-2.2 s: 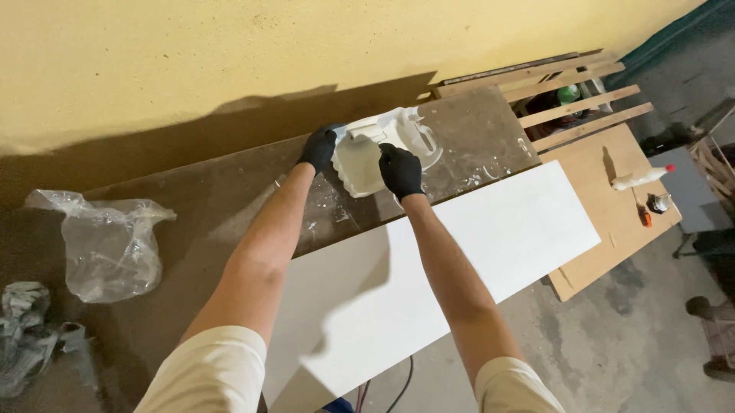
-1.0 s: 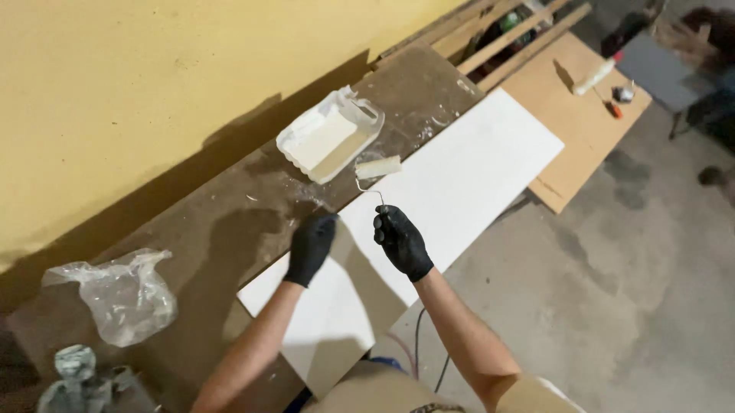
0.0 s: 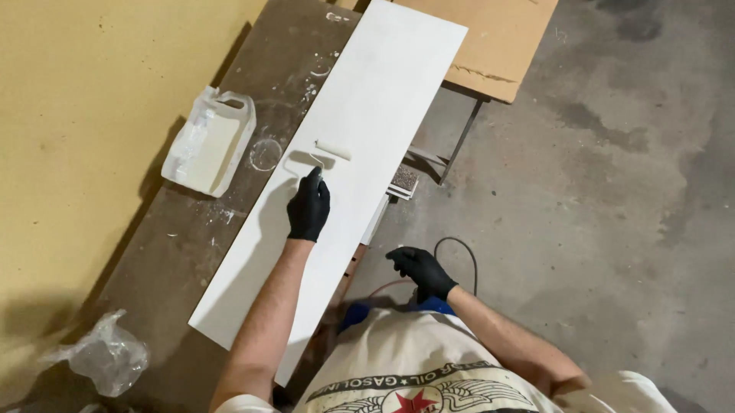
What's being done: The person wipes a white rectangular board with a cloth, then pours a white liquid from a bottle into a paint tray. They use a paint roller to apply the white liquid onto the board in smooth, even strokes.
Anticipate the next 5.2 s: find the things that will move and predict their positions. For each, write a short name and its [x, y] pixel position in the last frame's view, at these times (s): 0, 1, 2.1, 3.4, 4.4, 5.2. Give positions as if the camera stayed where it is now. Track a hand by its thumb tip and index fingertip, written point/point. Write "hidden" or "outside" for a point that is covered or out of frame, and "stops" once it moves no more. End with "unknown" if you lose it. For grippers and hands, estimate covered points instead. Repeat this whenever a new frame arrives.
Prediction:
small paint roller: [332, 151] [374, 82] [369, 82] [309, 137] [323, 112] [354, 57]
left hand: [320, 184]/[319, 172] [364, 105]/[365, 93] [357, 105]/[361, 94] [294, 158]/[302, 149] [309, 132]/[316, 122] [341, 78]/[345, 71]
right hand: [396, 257]/[389, 258] [406, 177]/[401, 177] [413, 176]/[411, 174] [395, 158]/[389, 161] [418, 158]/[411, 158] [431, 168]/[428, 166]

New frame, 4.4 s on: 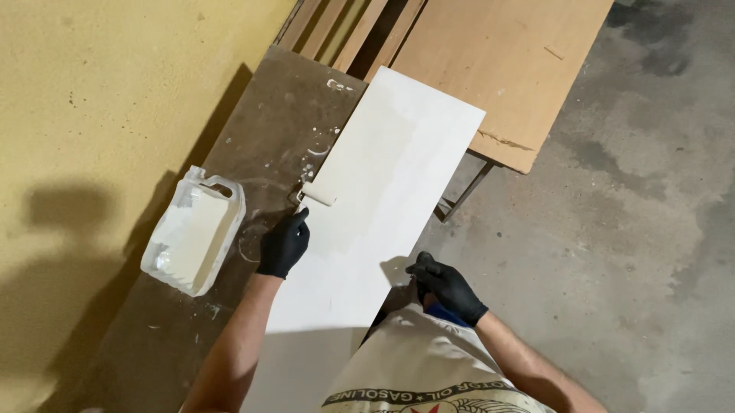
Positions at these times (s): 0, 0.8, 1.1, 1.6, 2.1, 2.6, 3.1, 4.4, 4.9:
small paint roller: [318, 195] [355, 129] [343, 178] [389, 95] [376, 137] [380, 145] [417, 98] [379, 201] [419, 143]
left hand: [302, 218]/[310, 207] [340, 152]/[345, 143] [335, 205]/[339, 192] [374, 116]/[381, 108] [359, 157]/[367, 150] [365, 169]/[371, 158] [402, 120]/[407, 111] [362, 228]/[371, 214] [404, 168]/[408, 156]
right hand: [421, 269]/[414, 260] [435, 274]/[431, 264] [422, 268]/[415, 262] [439, 274]/[432, 269] [426, 282]/[426, 266] [435, 275]/[434, 265] [434, 278]/[433, 266] [440, 275]/[437, 263] [448, 277]/[446, 266]

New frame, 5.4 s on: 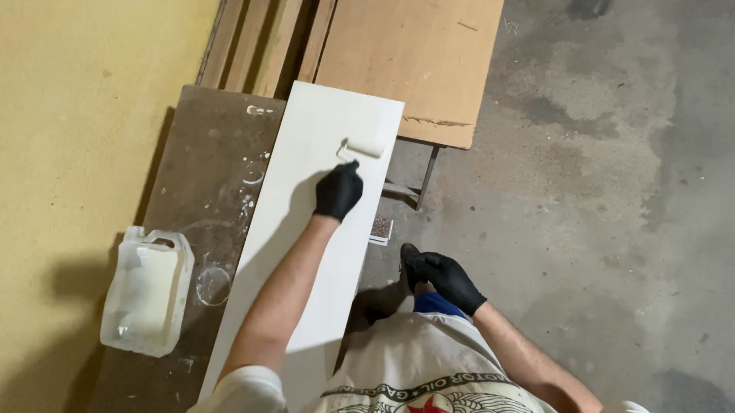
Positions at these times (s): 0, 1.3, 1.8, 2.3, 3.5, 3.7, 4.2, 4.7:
small paint roller: [364, 148] [357, 211] [388, 116] [363, 211] [413, 122] [394, 113] [356, 102] [345, 99]
left hand: [354, 176]/[357, 164] [348, 243]/[351, 227] [382, 145]/[384, 133] [354, 243]/[355, 226] [397, 214]/[365, 180] [361, 236]/[333, 200] [322, 255]/[307, 226] [316, 252]/[300, 222]
right hand: [417, 266]/[410, 255] [428, 265]/[421, 256] [441, 262]/[431, 256] [431, 264]/[422, 259] [407, 172]/[404, 162] [428, 129]/[424, 116] [392, 112]/[381, 105] [375, 105]/[364, 99]

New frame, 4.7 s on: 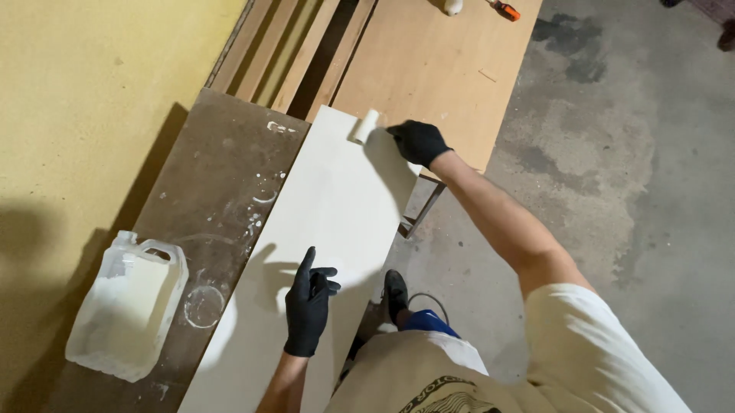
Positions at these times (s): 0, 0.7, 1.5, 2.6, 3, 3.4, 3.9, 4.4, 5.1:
small paint roller: [366, 126] [337, 112] [373, 200] [408, 157] [410, 147] [414, 142] [373, 235] [342, 307] [396, 146]
left hand: [323, 282]/[310, 249] [314, 280]/[302, 252] [378, 259]/[355, 229] [393, 188]/[399, 167] [396, 185]/[401, 162] [398, 179]/[403, 153] [358, 273]/[362, 246] [329, 350]/[332, 321] [384, 173]/[388, 157]
right hand: [396, 138]/[385, 130] [369, 119]/[358, 116] [381, 240]/[373, 231] [440, 275]/[427, 270] [441, 281]/[430, 274] [444, 279]/[433, 268] [436, 310]/[424, 299] [415, 383]/[404, 374] [450, 334]/[440, 326]

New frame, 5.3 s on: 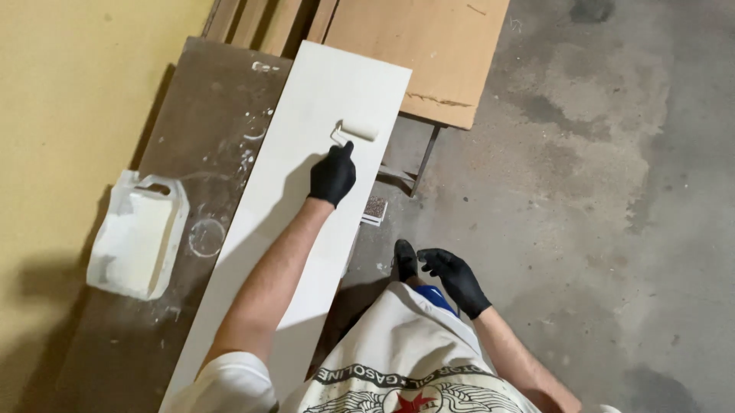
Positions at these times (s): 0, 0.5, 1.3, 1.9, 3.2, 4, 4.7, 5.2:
small paint roller: [358, 131] [306, 261] [354, 99] [294, 255] [273, 269] [314, 71] [262, 250] [298, 74]
left hand: [348, 164]/[350, 144] [298, 299]/[298, 273] [346, 124]/[347, 108] [286, 291]/[286, 267] [263, 305]/[264, 282] [304, 96]/[309, 84] [254, 285]/[255, 265] [289, 100]/[295, 90]
right hand: [428, 259]/[419, 252] [373, 317]/[368, 305] [404, 271]/[399, 260] [361, 322]/[356, 308] [354, 325]/[352, 309] [405, 279]/[394, 274] [365, 332]/[360, 325] [384, 296]/[379, 295]

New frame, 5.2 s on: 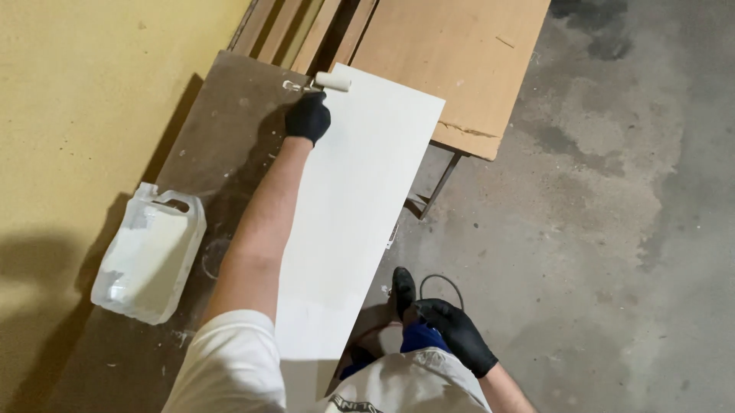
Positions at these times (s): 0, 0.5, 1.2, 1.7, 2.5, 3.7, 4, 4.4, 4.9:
small paint roller: [332, 83] [293, 180] [273, 216] [261, 256] [247, 292] [307, 147] [248, 283] [250, 275] [338, 91]
left hand: [321, 107]/[326, 98] [279, 208]/[285, 197] [260, 248]/[266, 233] [249, 288]/[256, 270] [230, 327]/[240, 311] [294, 175]/[301, 162] [230, 317]/[239, 302] [232, 309]/[242, 291] [323, 115]/[331, 105]
right hand: [414, 316]/[408, 315] [404, 332]/[395, 327] [376, 385]/[368, 370] [388, 362]/[381, 347] [363, 380]/[359, 363] [419, 338]/[406, 331] [381, 393]/[370, 386] [376, 399]/[364, 395] [422, 331]/[411, 328]

